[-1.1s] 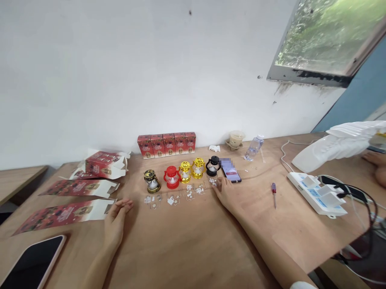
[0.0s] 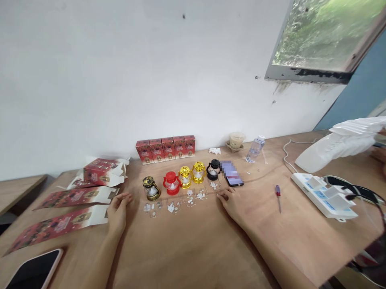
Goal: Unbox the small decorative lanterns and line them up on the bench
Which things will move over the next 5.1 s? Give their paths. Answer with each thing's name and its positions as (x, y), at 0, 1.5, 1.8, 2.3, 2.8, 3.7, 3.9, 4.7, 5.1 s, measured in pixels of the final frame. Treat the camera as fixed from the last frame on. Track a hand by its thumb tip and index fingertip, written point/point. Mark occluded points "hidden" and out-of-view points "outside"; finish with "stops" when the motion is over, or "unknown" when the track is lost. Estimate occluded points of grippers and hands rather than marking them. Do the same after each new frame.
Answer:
red Christmas lantern box: (144, 152) (144, 152) (144, 152) (143, 151) (138, 154) (160, 251) (162, 242) (174, 233) (175, 237)
left hand: (128, 196)/(126, 194) (124, 205)/(126, 202) (97, 168)/(106, 161) (140, 147)/(142, 140) (134, 156)/(135, 145) (151, 262)/(165, 226) (146, 263)/(170, 221) (181, 249)/(165, 219) (167, 255)/(166, 229)
right hand: (218, 194)/(218, 197) (216, 188)/(214, 191) (215, 184)/(215, 186) (215, 185)/(213, 185) (214, 193)/(212, 194) (251, 191)/(256, 194) (273, 192)/(284, 200) (191, 242)/(186, 221) (186, 236)/(181, 217)

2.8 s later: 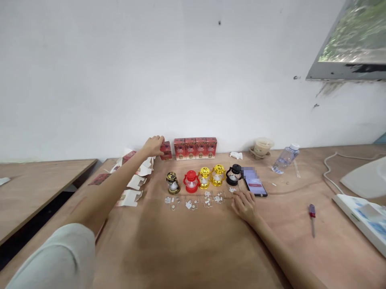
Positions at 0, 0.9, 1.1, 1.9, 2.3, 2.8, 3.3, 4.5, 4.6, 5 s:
red Christmas lantern box: (165, 150) (181, 243) (183, 235) (193, 229) (194, 234) (193, 234) (188, 237) (190, 229) stops
left hand: (162, 152)/(163, 142) (174, 248)/(188, 220) (170, 248)/(192, 216) (198, 245)/(186, 213) (186, 247)/(188, 223) (183, 240)/(185, 221) (183, 243)/(180, 223) (179, 241)/(183, 233) (178, 242)/(185, 237) (176, 239)/(187, 237)
right hand: (234, 198)/(231, 199) (281, 203)/(288, 208) (310, 210)/(327, 221) (211, 240)/(207, 220) (205, 233)/(202, 215) (214, 225)/(207, 210) (222, 212)/(220, 200) (205, 230)/(201, 225) (205, 230)/(202, 229) (206, 227)/(206, 230)

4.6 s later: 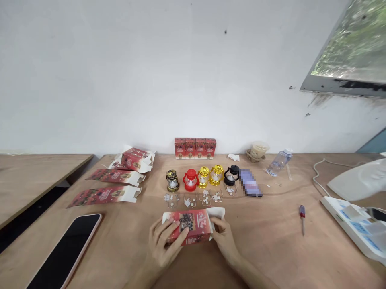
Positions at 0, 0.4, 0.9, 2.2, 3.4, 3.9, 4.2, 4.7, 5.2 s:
red Christmas lantern box: (191, 226) (190, 226) (163, 209) (170, 221) (174, 228) (179, 232) (179, 235) (180, 233) (174, 224)
small bronze lantern: hidden hidden (232, 206) (229, 216) stops
left hand: (179, 236)/(186, 230) (177, 233)/(188, 231) (162, 220)/(152, 211) (173, 236)/(187, 222) (175, 245)/(176, 225) unknown
right hand: (204, 225)/(201, 224) (206, 223)/(205, 226) (250, 198)/(246, 197) (195, 241)/(197, 228) (196, 243)/(199, 220) (188, 255)/(192, 235) (192, 256)/(193, 245) (194, 259)/(191, 239) (199, 253)/(187, 243)

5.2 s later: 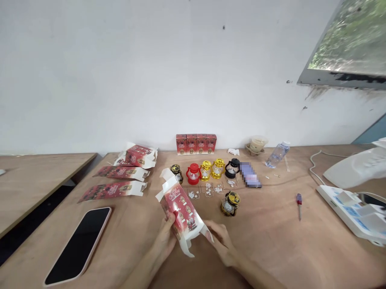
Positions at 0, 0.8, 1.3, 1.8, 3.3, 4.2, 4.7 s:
red Christmas lantern box: (182, 211) (189, 215) (122, 158) (161, 148) stops
small bronze lantern: (230, 204) (230, 204) (230, 204) (230, 204) (210, 210) (208, 221) (205, 233)
thin wire lantern handle: hidden hidden hidden hidden (188, 198) (193, 200) (193, 219)
left hand: (177, 213)/(180, 212) (185, 222)/(182, 216) (124, 162)/(128, 167) (153, 190)/(149, 179) (188, 198)/(187, 202) (196, 197)/(189, 207) (193, 213)/(189, 224)
right hand: (206, 235)/(193, 228) (198, 232)/(194, 224) (195, 243)/(191, 235) (212, 249)/(204, 244) (213, 213)/(211, 208) (214, 210)/(212, 217) (211, 217)/(208, 222)

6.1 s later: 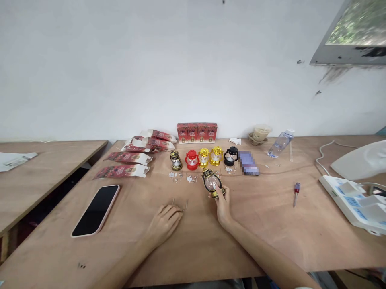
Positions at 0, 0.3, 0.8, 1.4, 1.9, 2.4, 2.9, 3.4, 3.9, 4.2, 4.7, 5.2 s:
small bronze lantern: (213, 185) (212, 184) (213, 184) (213, 184) (214, 182) (224, 177) (234, 171) (239, 170) (217, 175) (187, 178) (182, 188) (186, 190)
left hand: (179, 217)/(184, 216) (177, 198)/(181, 197) (177, 181)/(178, 181) (181, 176)/(181, 174) (194, 177)/(193, 177) (194, 179)/(194, 176) (211, 178)/(214, 174) (218, 177)/(220, 177) (221, 182)/(217, 169) (193, 183)/(185, 174) (181, 193)/(175, 181) (183, 196)/(180, 189)
right hand: (217, 187)/(219, 187) (217, 187)/(219, 187) (216, 187)/(219, 187) (217, 186)/(219, 187) (219, 186)/(221, 186) (230, 180)/(230, 183) (242, 176)/(240, 178) (247, 174)/(245, 176) unknown

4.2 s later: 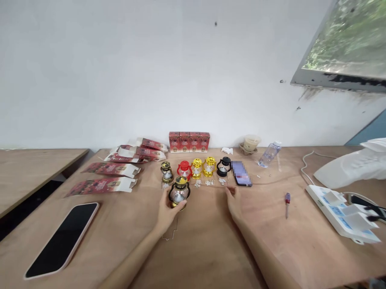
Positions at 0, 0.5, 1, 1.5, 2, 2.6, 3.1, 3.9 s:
small bronze lantern: (179, 193) (173, 205) (178, 207) (179, 218) (184, 219) (187, 212) (194, 203) (187, 212)
left hand: (186, 199)/(177, 189) (173, 211)/(166, 197) (175, 214)/(172, 206) (184, 232)/(173, 219) (184, 228)/(186, 222) (177, 218)/(181, 218) (172, 214)/(172, 216) (178, 215)/(179, 213)
right hand: (225, 188)/(227, 187) (191, 203)/(192, 194) (191, 210)/(191, 199) (188, 209)/(183, 204) (190, 209)/(186, 200) (189, 207)/(192, 198) (199, 198)/(201, 194) (191, 206)/(193, 198)

